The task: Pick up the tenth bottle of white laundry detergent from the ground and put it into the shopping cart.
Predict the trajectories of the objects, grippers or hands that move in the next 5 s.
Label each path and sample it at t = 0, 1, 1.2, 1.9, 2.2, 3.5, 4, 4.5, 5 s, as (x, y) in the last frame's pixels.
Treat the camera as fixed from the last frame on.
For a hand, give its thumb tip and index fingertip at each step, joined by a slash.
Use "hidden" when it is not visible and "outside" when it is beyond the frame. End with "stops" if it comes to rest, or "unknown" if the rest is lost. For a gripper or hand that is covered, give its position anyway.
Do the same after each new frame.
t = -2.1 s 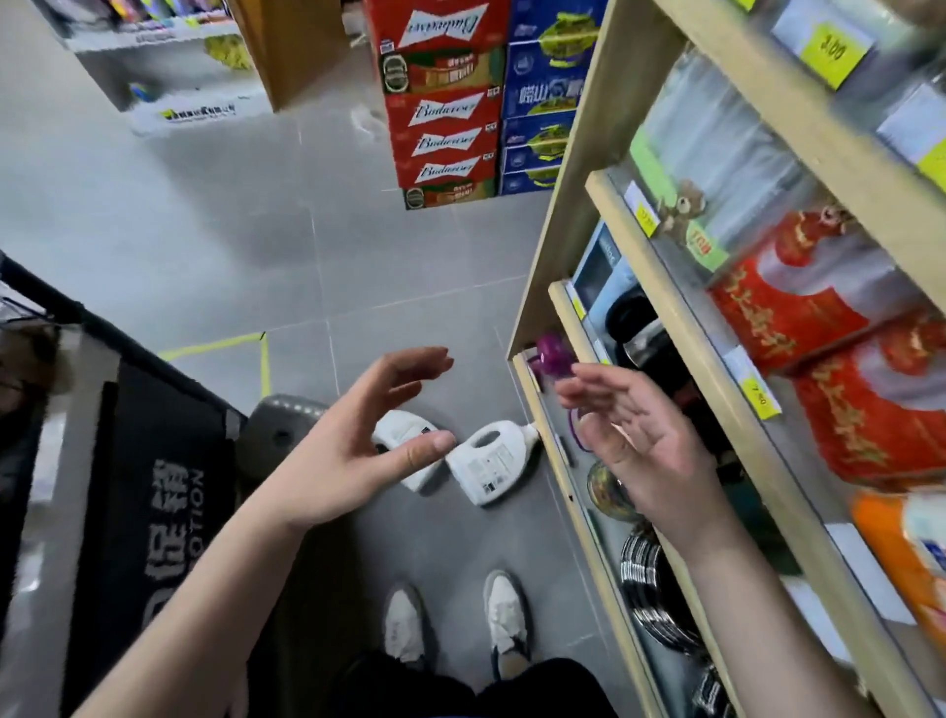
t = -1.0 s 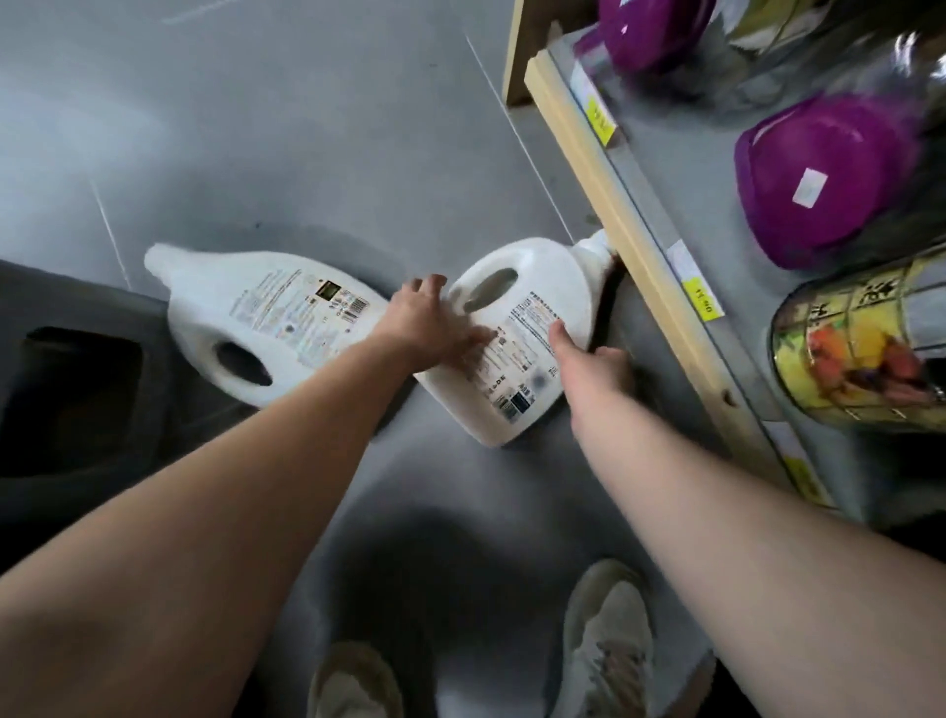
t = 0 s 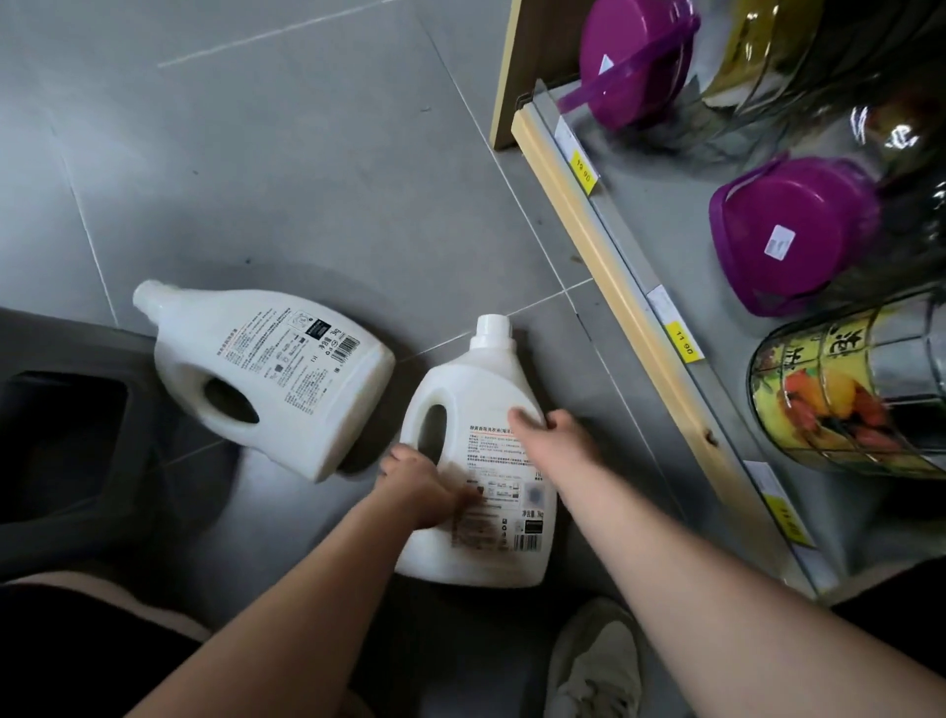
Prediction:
white laundry detergent bottle: (479, 466) (471, 493) (466, 429) (473, 353) (472, 358) hidden hidden hidden hidden
left hand: (481, 485)/(396, 451) (463, 431)/(436, 422) (462, 382)/(429, 352) (445, 411)/(427, 303) (459, 414)/(439, 315) unknown
right hand: (499, 412)/(536, 418) (483, 418)/(517, 434) (496, 378)/(520, 380) (487, 423)/(511, 311) (484, 423)/(516, 324) unknown

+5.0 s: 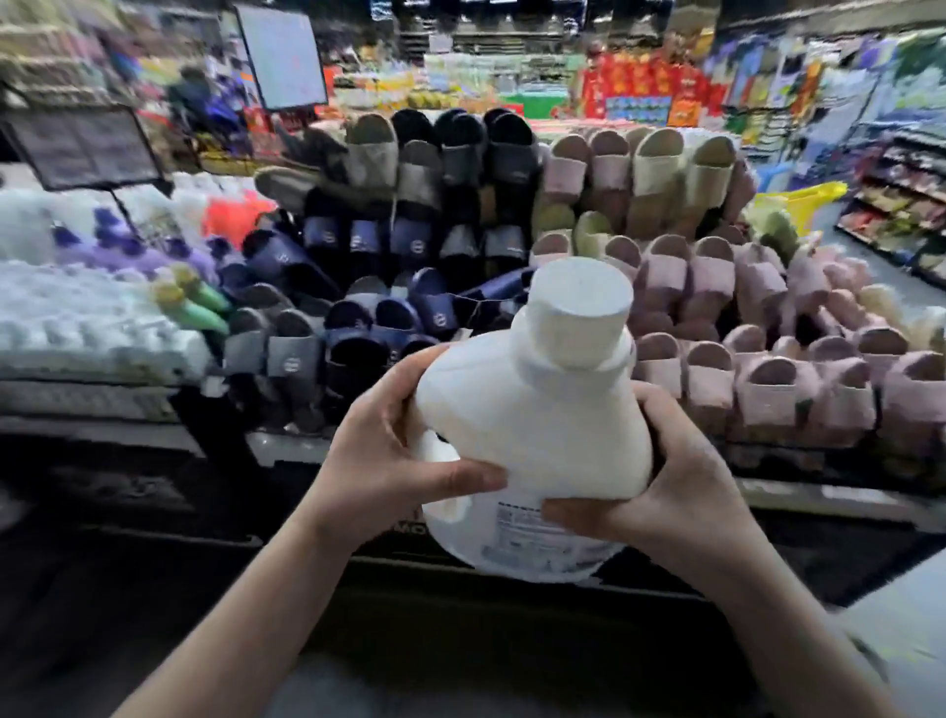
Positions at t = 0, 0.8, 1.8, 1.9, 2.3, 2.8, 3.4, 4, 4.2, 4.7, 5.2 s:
white laundry detergent bottle: (532, 437) outside outside outside outside outside outside outside outside outside outside
left hand: (510, 475)/(474, 343) outside outside outside outside outside outside outside outside outside outside
right hand: (548, 528)/(584, 399) outside outside outside outside outside outside outside outside outside outside

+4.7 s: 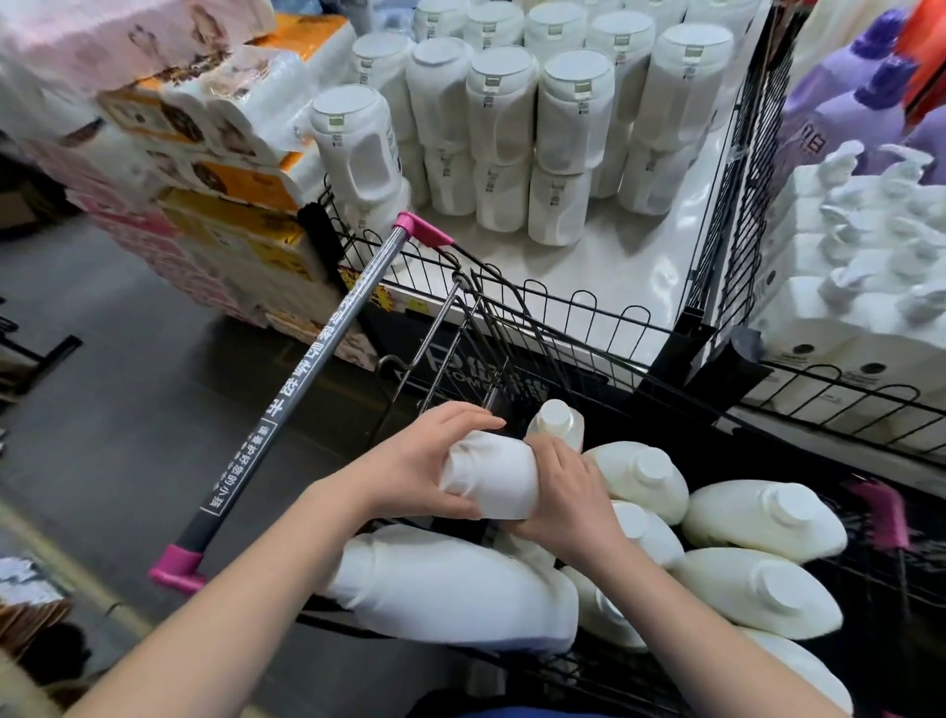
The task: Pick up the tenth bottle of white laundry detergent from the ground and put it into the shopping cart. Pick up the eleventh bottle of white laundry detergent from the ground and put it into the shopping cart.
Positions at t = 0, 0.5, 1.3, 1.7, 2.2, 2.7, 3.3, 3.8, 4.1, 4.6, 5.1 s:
left hand: (475, 511)/(501, 423) (514, 481)/(516, 382) (703, 515)/(744, 331) outside unknown
right hand: (498, 524)/(520, 452) (516, 474)/(546, 401) (804, 537)/(887, 441) outside unknown

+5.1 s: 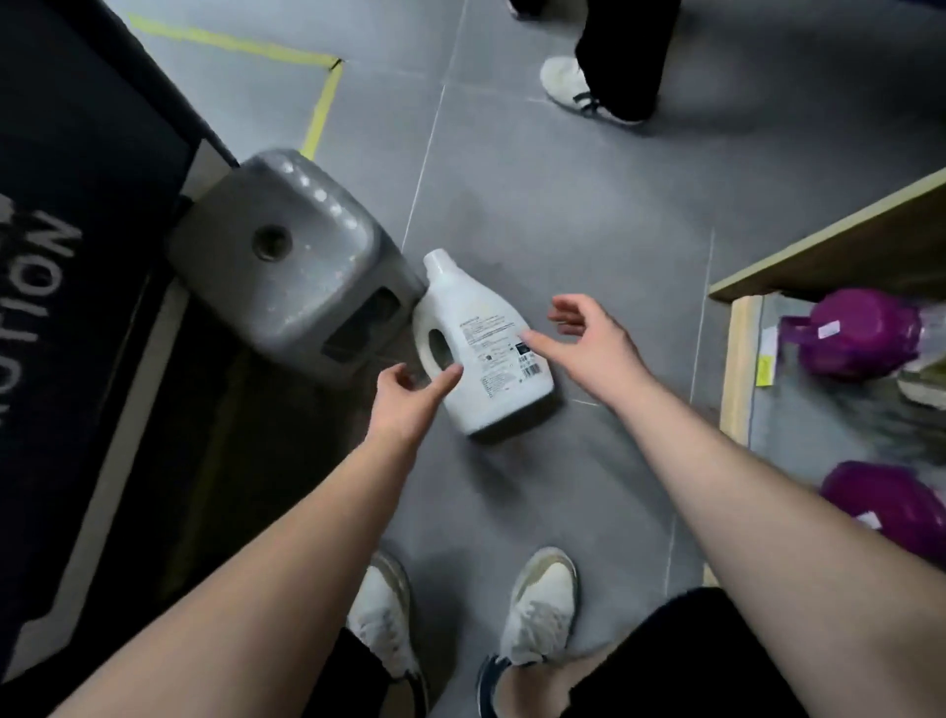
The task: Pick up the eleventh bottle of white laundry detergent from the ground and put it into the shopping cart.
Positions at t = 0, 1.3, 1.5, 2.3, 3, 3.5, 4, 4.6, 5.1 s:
white laundry detergent bottle: (482, 348) (475, 439) (472, 456) (483, 341) (463, 383) (457, 291) hidden hidden hidden
left hand: (469, 359)/(420, 372) (467, 424)/(420, 394) (477, 418)/(434, 407) (475, 350)/(440, 301) (444, 420)/(443, 350) (436, 360)/(414, 242) unknown
right hand: (520, 341)/(548, 308) (478, 419)/(517, 406) (484, 422)/(524, 418) (497, 358)/(531, 316) (481, 433)/(496, 363) (485, 375)/(505, 262) unknown

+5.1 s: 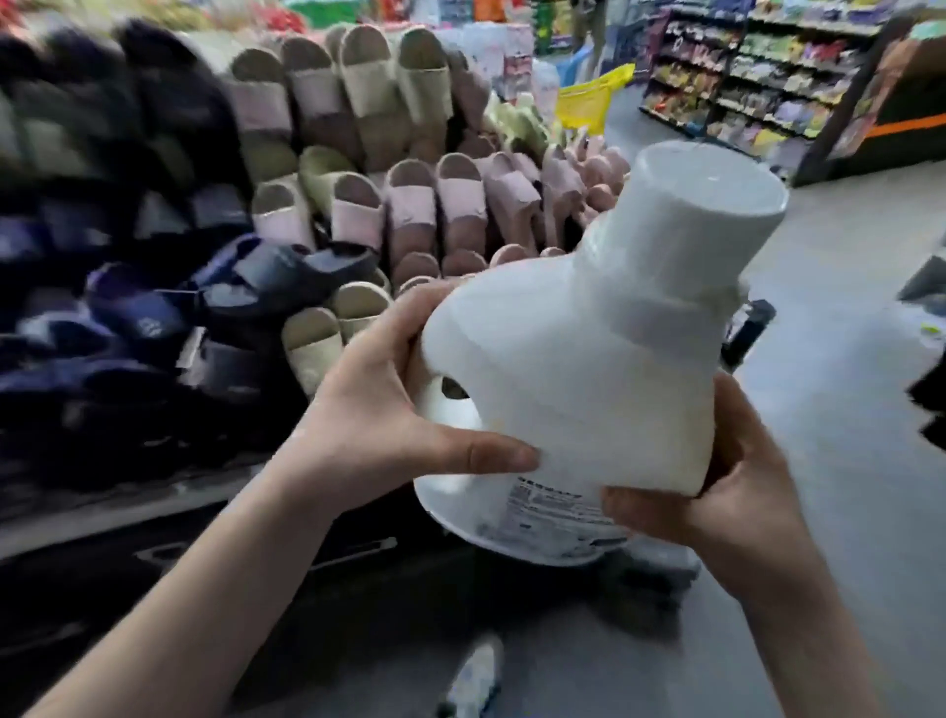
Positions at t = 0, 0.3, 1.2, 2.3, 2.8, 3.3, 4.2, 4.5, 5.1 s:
white laundry detergent bottle: (576, 378) (145, 521) hidden hidden hidden hidden outside outside outside
left hand: (528, 454)/(495, 287) (76, 650)/outside unknown
right hand: (608, 537)/(648, 370) (252, 635)/(254, 446) unknown

